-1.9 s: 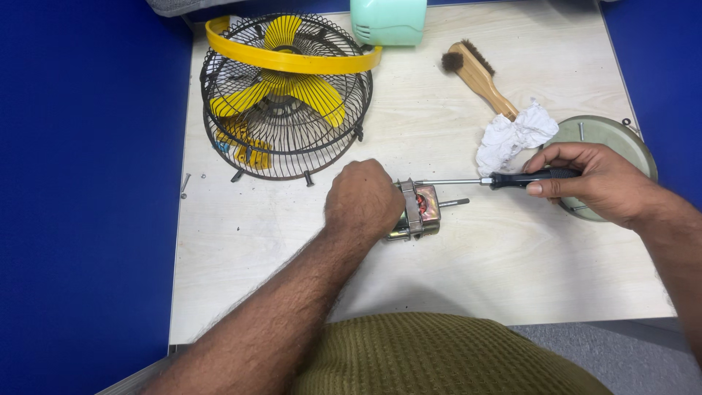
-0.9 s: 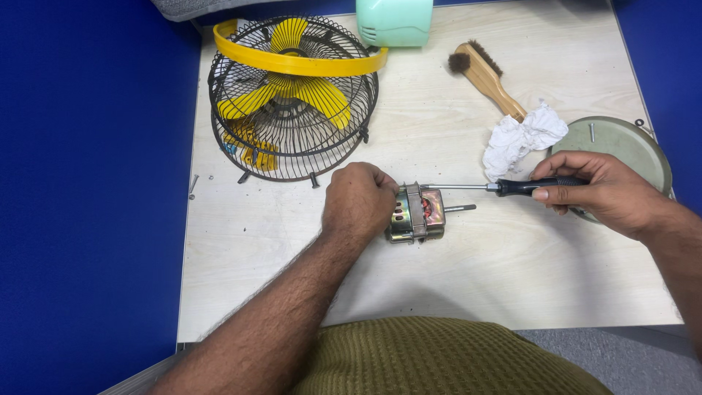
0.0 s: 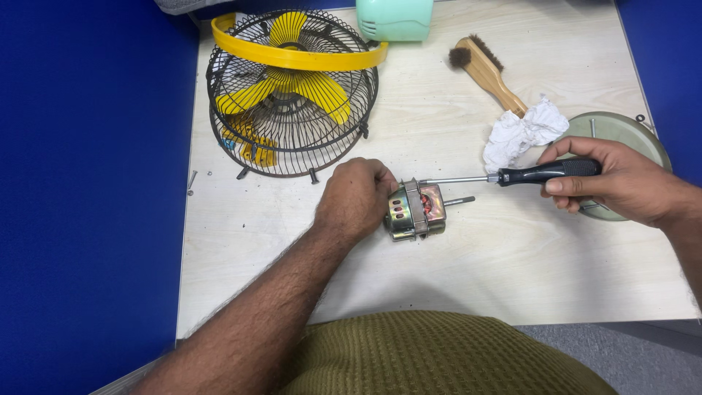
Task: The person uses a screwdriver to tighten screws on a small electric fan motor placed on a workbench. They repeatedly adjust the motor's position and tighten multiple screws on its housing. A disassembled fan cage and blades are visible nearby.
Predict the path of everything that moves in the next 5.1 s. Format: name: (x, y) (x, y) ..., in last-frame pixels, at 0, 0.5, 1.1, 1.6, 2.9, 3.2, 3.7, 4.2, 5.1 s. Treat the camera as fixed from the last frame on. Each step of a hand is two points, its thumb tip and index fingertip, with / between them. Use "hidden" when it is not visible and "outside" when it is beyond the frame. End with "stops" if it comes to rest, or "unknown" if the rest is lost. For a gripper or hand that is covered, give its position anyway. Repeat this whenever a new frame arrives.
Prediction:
black-handled screwdriver: (511, 177) (511, 178) (510, 179) (512, 180) (513, 179) (513, 183) (513, 180) (516, 178) (503, 189)
right hand: (547, 181)/(546, 175) (541, 185)/(543, 177) (547, 184)/(541, 176) (553, 171)/(542, 172) (557, 172)/(548, 173) (558, 168)/(547, 178) (558, 172)/(551, 170) (565, 172)/(551, 167) (553, 168)/(547, 200)

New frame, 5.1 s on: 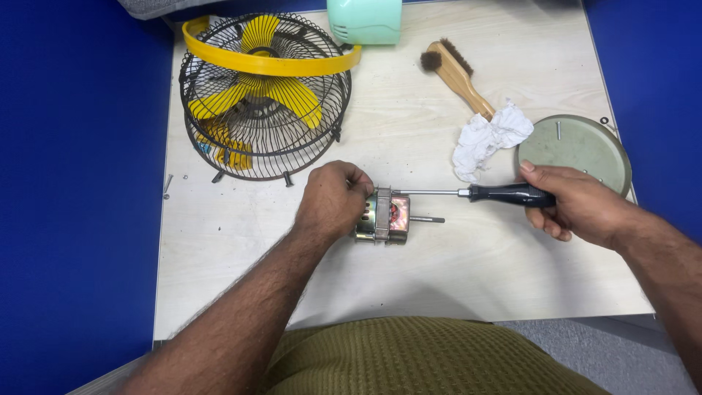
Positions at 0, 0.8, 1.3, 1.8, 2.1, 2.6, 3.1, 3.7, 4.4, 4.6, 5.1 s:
black-handled screwdriver: (478, 193) (486, 188) (489, 184) (494, 177) (491, 181) (489, 180) (486, 171) (484, 170) (479, 168) (476, 170) (478, 177)
small metal fan motor: (382, 216) (395, 215) (396, 214) (398, 214) (393, 217) (396, 215) (394, 216) stops
right hand: (524, 172)/(521, 202) (531, 171)/(521, 186) (530, 197)/(525, 182) (540, 174)/(534, 165) (545, 164)/(534, 176) (539, 172)/(526, 169) (542, 144)/(524, 152) (547, 142)/(525, 140) (547, 144)/(530, 141) (532, 138)/(512, 145) (539, 143)/(514, 159)

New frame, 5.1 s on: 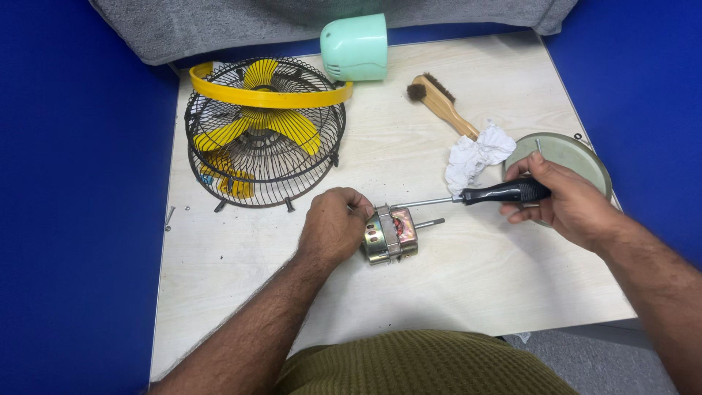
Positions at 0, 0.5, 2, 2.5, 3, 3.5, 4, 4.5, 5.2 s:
black-handled screwdriver: (472, 196) (473, 195) (474, 190) (476, 195) (477, 207) (467, 199) (459, 186) (461, 183) (465, 186)
small metal fan motor: (389, 235) (390, 236) (394, 234) (394, 234) (391, 238) (379, 228) stops
left hand: (367, 211)/(367, 216) (367, 211)/(368, 218) (371, 212)/(371, 218) (373, 211)/(373, 217) (373, 211)/(373, 218) (362, 198)/(366, 206) stops
right hand: (527, 163)/(504, 179) (532, 178)/(524, 174) (527, 169)/(517, 172) (525, 165)/(507, 181) (528, 191)/(511, 195) (509, 204)/(499, 191) (515, 161)/(493, 173) (514, 175)/(503, 161) (519, 177)/(509, 170)

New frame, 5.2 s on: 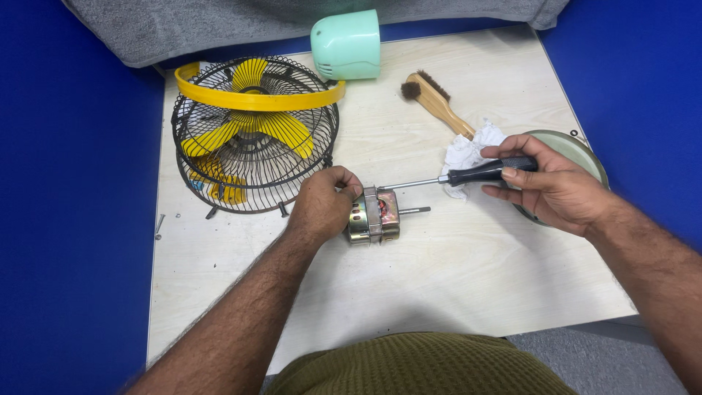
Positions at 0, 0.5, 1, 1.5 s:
right hand: (511, 165)/(502, 159) (513, 153)/(502, 150) (512, 144)/(493, 162) (511, 171)/(503, 173)

